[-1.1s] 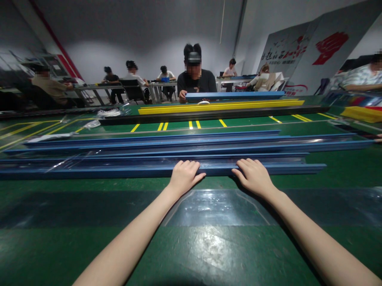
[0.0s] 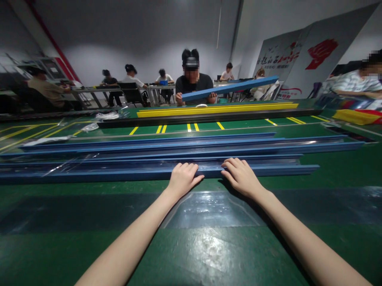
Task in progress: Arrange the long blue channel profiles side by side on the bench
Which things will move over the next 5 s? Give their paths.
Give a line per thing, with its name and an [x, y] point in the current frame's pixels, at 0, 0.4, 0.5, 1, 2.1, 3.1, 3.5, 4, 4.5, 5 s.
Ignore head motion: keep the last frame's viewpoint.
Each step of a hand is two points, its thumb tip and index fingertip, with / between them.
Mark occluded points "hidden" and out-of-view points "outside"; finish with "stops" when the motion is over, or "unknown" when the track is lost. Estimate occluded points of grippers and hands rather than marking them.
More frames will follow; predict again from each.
long blue channel profile: [141, 172] [141, 172] [141, 172] [149, 171] [162, 171] [165, 170] [164, 171] [169, 171] [170, 170] [176, 170]
left hand: [204, 176]/[195, 172] [203, 175]/[196, 172] [203, 175]/[196, 172] [203, 175]/[202, 167] [203, 174]/[195, 170] [203, 174]/[194, 170] [203, 174]/[195, 169] [204, 175]/[202, 165] [204, 175]/[197, 169] [204, 175]/[196, 170]
right hand: [222, 172]/[222, 170] [220, 171]/[219, 175] [220, 171]/[219, 175] [232, 170]/[231, 174] [224, 173]/[227, 170] [220, 172]/[224, 173] [220, 171]/[226, 173] [231, 171]/[236, 174] [232, 172]/[228, 169] [221, 173]/[218, 171]

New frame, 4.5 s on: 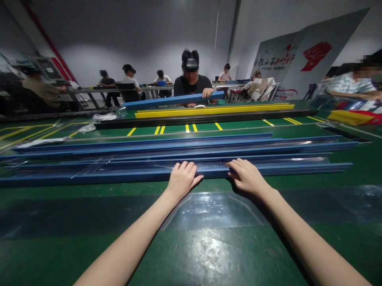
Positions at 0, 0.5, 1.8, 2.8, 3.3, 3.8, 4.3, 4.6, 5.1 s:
long blue channel profile: [168, 172] [174, 171] [181, 172] stops
right hand: [230, 173]/[226, 169] [220, 174]/[217, 172] [221, 174]/[217, 171] [220, 174]/[217, 171] stops

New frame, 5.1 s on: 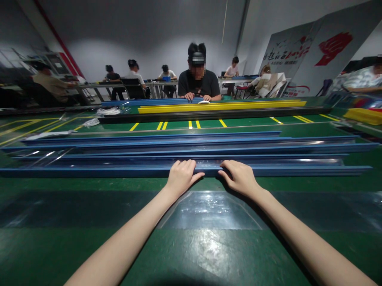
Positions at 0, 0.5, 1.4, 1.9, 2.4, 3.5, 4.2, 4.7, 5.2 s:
long blue channel profile: [183, 169] [182, 169] [191, 169] [200, 169] [201, 169] [211, 169] stops
right hand: [220, 171]/[221, 170] [220, 171]/[222, 172] [232, 169]/[235, 172] [244, 168]/[245, 170] [222, 171]/[226, 169] [233, 170]/[235, 170] [223, 173]/[221, 167] stops

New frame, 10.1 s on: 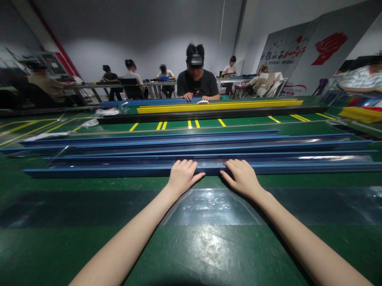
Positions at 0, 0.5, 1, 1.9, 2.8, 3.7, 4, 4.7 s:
right hand: [222, 171]/[225, 170] [221, 171]/[225, 171] [222, 171]/[225, 171] [221, 171]/[225, 171] [222, 171]/[225, 170] [221, 171]/[224, 170] [219, 171]/[221, 168] [212, 169]/[216, 169]

